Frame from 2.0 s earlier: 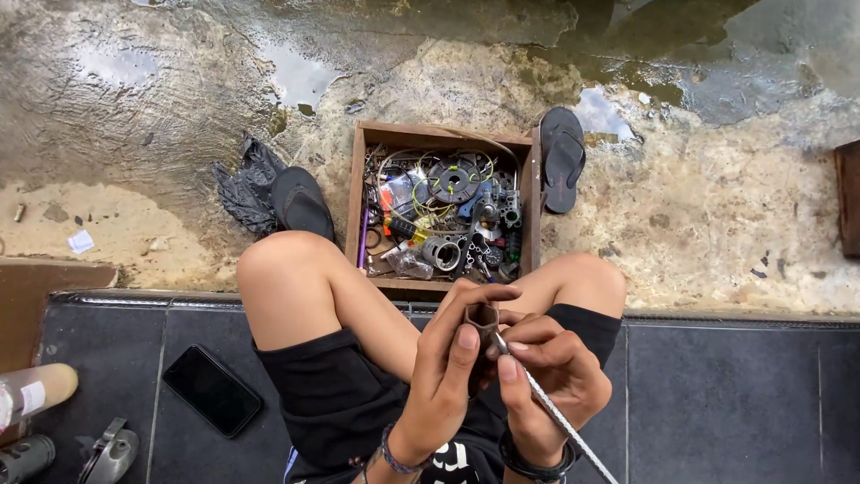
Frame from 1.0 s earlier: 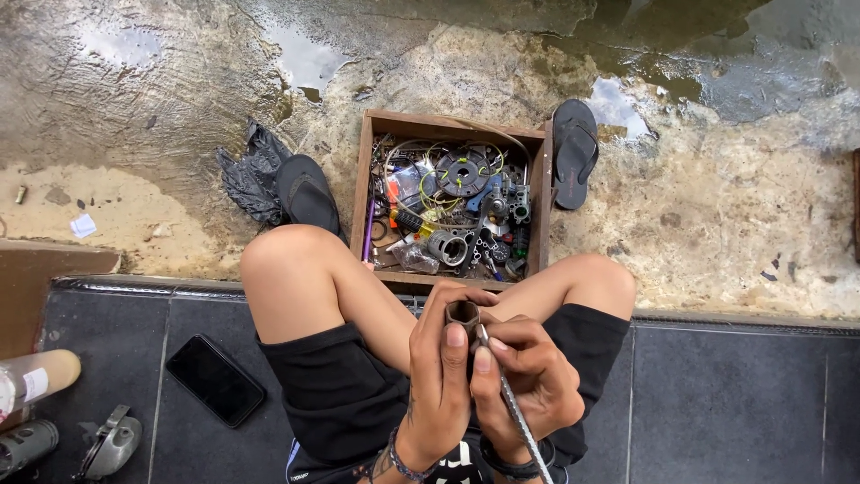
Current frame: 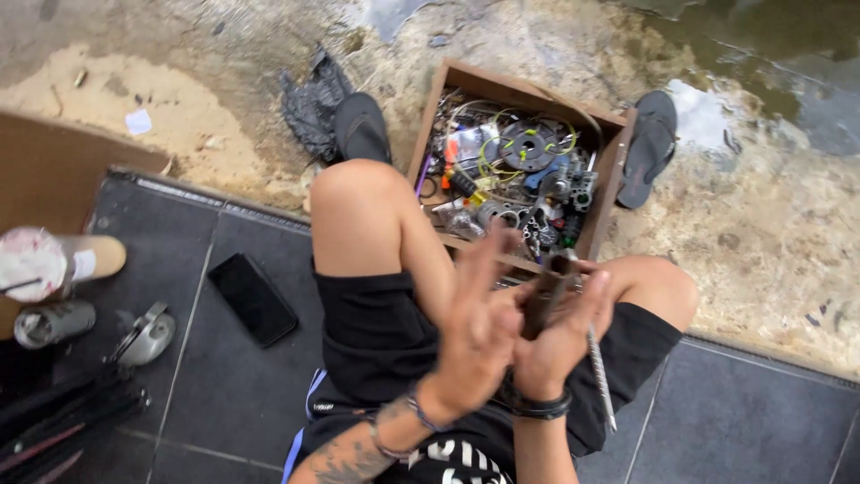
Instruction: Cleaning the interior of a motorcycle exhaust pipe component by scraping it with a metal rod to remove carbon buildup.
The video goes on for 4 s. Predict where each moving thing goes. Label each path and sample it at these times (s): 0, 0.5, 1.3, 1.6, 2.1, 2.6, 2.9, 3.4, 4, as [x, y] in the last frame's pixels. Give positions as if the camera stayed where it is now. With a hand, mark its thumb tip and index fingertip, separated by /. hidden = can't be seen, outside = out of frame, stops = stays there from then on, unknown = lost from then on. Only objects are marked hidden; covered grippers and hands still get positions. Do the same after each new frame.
rusty metal tube with holes: [546, 296] [616, 291] [652, 332] [623, 331] [638, 283] [629, 325] [617, 333] [615, 337] [593, 330]
silver metal rod: [597, 363] [641, 366] [671, 425] [687, 398] [749, 395] [704, 450] [687, 434] [663, 431] [640, 416]
left hand: [497, 305]/[493, 233] [271, 298]/[224, 289] [636, 366]/[627, 285] [634, 359]/[628, 307] [652, 315]/[669, 221] [620, 333]/[672, 286] [607, 323]/[661, 327] [619, 338]/[652, 331] [600, 331]/[632, 324]
right hand: [608, 284]/[586, 272] [670, 289]/[645, 278] [704, 343]/[688, 318] [725, 388]/[726, 335] [763, 376]/[751, 348] [687, 399]/[708, 393] [648, 383]/[668, 375] [631, 384]/[652, 382] [606, 364]/[626, 377]

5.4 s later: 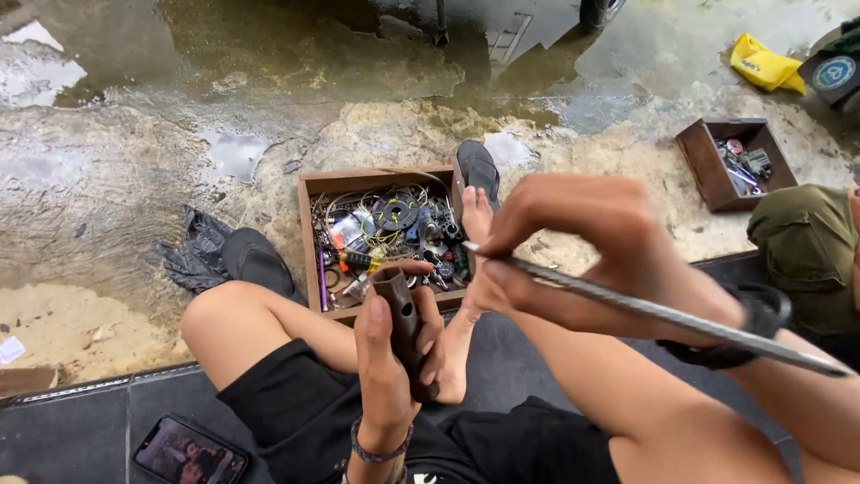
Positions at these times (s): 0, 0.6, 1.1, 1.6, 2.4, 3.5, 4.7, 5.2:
rusty metal tube with holes: [404, 332] [379, 275] [378, 249] [394, 266] [444, 245] [429, 252] [398, 237] [379, 239]
silver metal rod: [658, 312] [483, 210] [495, 192] [485, 214] [520, 229] [517, 221] [535, 219] [514, 245]
left hand: [372, 291]/[426, 261] [351, 240]/[393, 236] [351, 217]/[383, 234] [370, 234]/[407, 241] [426, 219]/[455, 250] [413, 225]/[441, 246] [381, 209]/[407, 239] [425, 243]/[385, 229]
right hand: [490, 278]/[499, 265] [405, 202]/[395, 193] [433, 190]/[437, 184] [426, 214]/[423, 206] [460, 231]/[472, 221] [452, 230]/[463, 219] [485, 217]/[499, 214] [447, 251]/[455, 243]

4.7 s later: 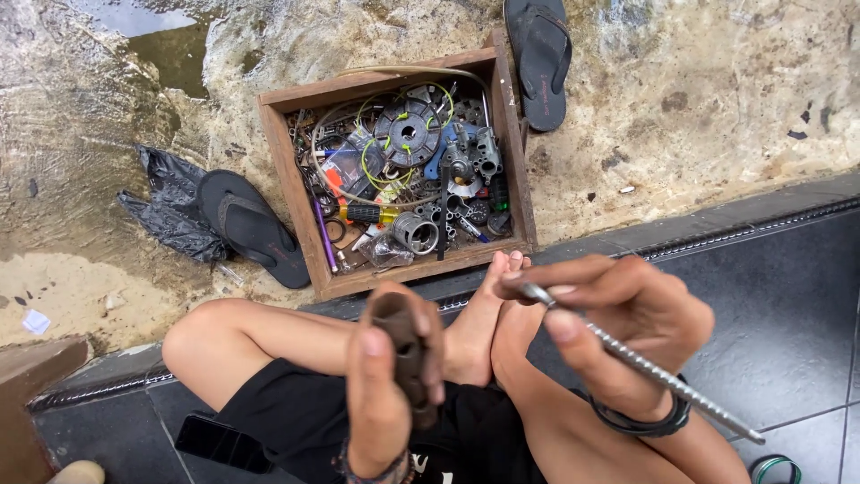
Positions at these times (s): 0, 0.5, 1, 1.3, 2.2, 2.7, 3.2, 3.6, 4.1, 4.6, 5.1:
rusty metal tube with holes: [406, 358] [380, 347] [382, 347] [386, 350] [384, 437] [378, 385] [367, 337] [365, 330] [370, 335] [417, 343] [416, 336]
silver metal rod: [642, 363] [594, 395] [597, 396] [601, 402] outside outside [567, 337] [464, 410] [459, 420] [526, 340] [529, 345]
left hand: [375, 329]/[425, 329] [450, 349]/[390, 316] [450, 342]/[394, 319] [456, 346]/[401, 321] [442, 417]/[398, 392] [397, 359]/[396, 337] [322, 299]/[391, 293] [331, 310]/[384, 322] [340, 313]/[392, 334] [382, 298]/[440, 323] [383, 294]/[436, 304]
right hand: [552, 326]/[576, 314] [483, 378]/[496, 364] [486, 371]/[497, 360] [489, 378]/[500, 367] [483, 441]/[501, 432] [435, 400]/[442, 393] [479, 347]/[458, 313] [381, 382]/[376, 371] [383, 380]/[385, 373] [451, 323]/[447, 296] [449, 317]/[451, 303]

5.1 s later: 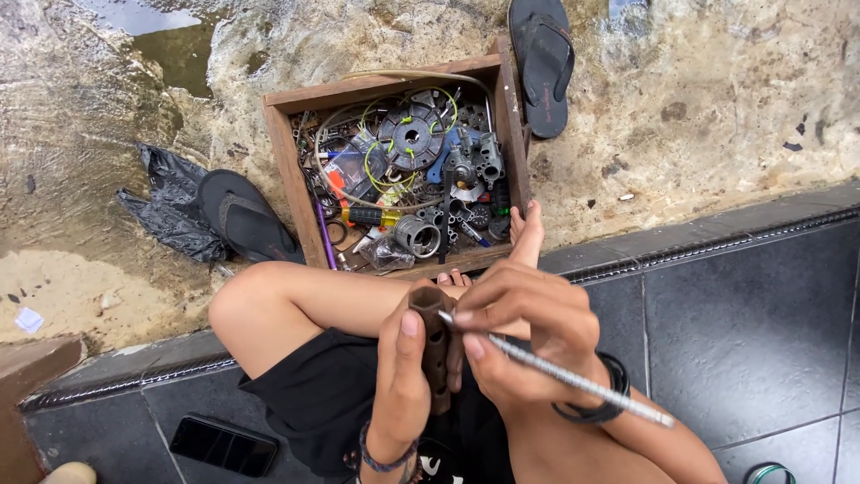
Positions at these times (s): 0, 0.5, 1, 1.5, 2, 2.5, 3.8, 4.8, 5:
rusty metal tube with holes: [434, 350] [356, 269] [360, 243] [365, 236] [394, 254] [440, 315] [434, 306] [472, 278] [474, 310]
silver metal rod: [558, 370] [503, 187] [482, 211] stops
black wire brush: [445, 221] [445, 221] [445, 221] [444, 222] [461, 217] [529, 248] [534, 279] [586, 258] [598, 267]
left hand: [403, 308]/[452, 316] [335, 234]/[358, 242] [322, 213]/[361, 221] [332, 204]/[369, 209] [383, 225]/[393, 208] [429, 270]/[441, 258] [431, 259]/[450, 247] [417, 299]/[411, 244] [365, 364]/[473, 235]
right hand: [470, 333]/[473, 320] [468, 197]/[471, 201] [457, 232]/[472, 235] [442, 223]/[453, 216] [456, 210]/[437, 216] [466, 281]/[509, 253] [447, 309]/[498, 283] [504, 277]/[498, 259] [513, 294]/[506, 286]

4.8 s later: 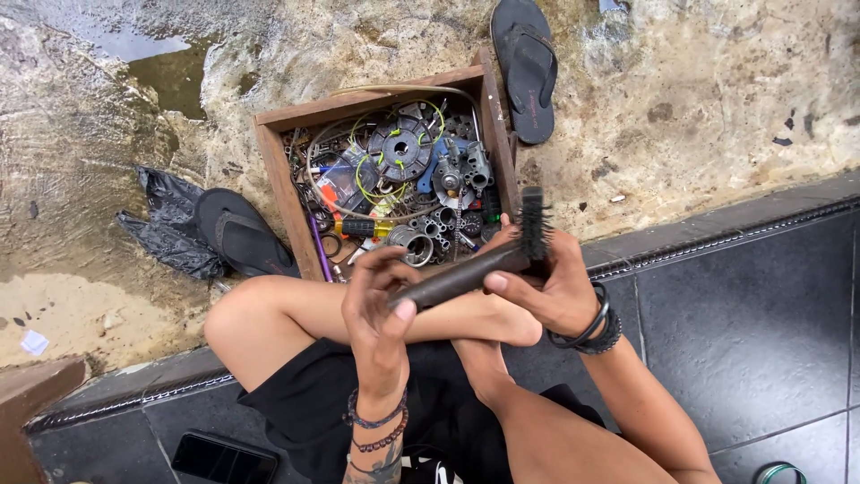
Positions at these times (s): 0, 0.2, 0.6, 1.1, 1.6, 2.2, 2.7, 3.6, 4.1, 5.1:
rusty metal tube with holes: [457, 281] [461, 311] [461, 347] [461, 359] [429, 322] [431, 323] [406, 323] [426, 326] [440, 326] [445, 313]
black wire brush: [533, 249] [537, 255] [527, 266] [509, 272] [494, 291] [499, 333] [504, 260] [492, 274] [520, 349] [519, 282]
left hand: [403, 303]/[397, 251] [353, 368]/[454, 239] [419, 450]/[465, 242] [467, 456]/[438, 249] [459, 398]/[363, 224] [459, 404]/[367, 222] [413, 335]/[370, 226] [440, 416]/[382, 217] [482, 375]/[383, 229] [481, 368]/[368, 241]
right hand: [488, 278]/[482, 261] [497, 294]/[491, 286] [498, 323]/[515, 211] [491, 326]/[522, 208] [497, 309]/[495, 301] [502, 331]/[505, 321] [497, 285]/[497, 284] [494, 293]/[491, 284] [509, 349]/[513, 347] [503, 302]/[512, 296]

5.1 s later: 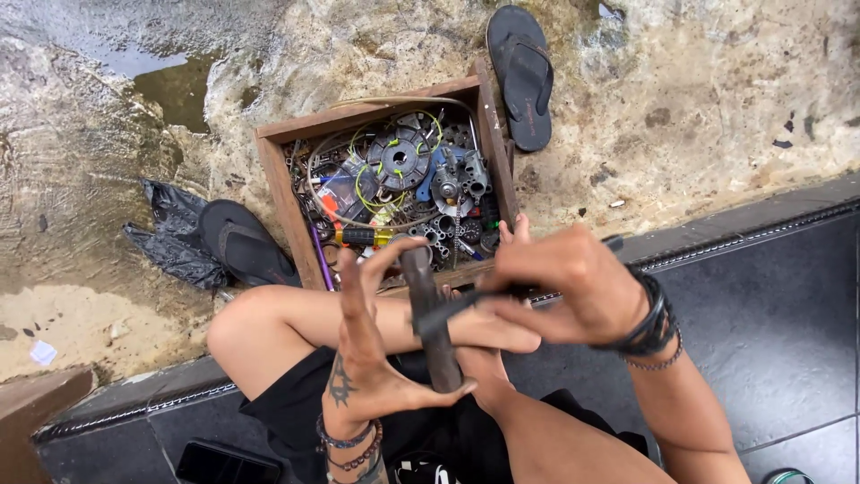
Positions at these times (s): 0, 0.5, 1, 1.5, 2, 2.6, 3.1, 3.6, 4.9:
rusty metal tube with holes: [431, 320] [399, 361] [336, 339] [418, 381] [401, 376] [437, 370] [454, 356] [439, 341] [432, 324]
black wire brush: [504, 288] [477, 290] [531, 244] [487, 297] [477, 324] [507, 271] [525, 261] [525, 358] [474, 318]
left hand: [472, 374]/[351, 252] [417, 454]/[318, 236] [286, 434]/[328, 226] [444, 475]/[344, 269] [421, 388]/[363, 262] [466, 458]/[373, 254] [497, 438]/[378, 261] [491, 418]/[351, 261] [397, 337]/[468, 251]
right hand: [490, 308]/[498, 301] [484, 300]/[488, 287] [527, 261]/[521, 239] [480, 304]/[490, 281] [463, 331]/[480, 309] [492, 295]/[509, 277] [491, 294]/[509, 281] [482, 380]/[511, 358] [449, 329]/[439, 290]

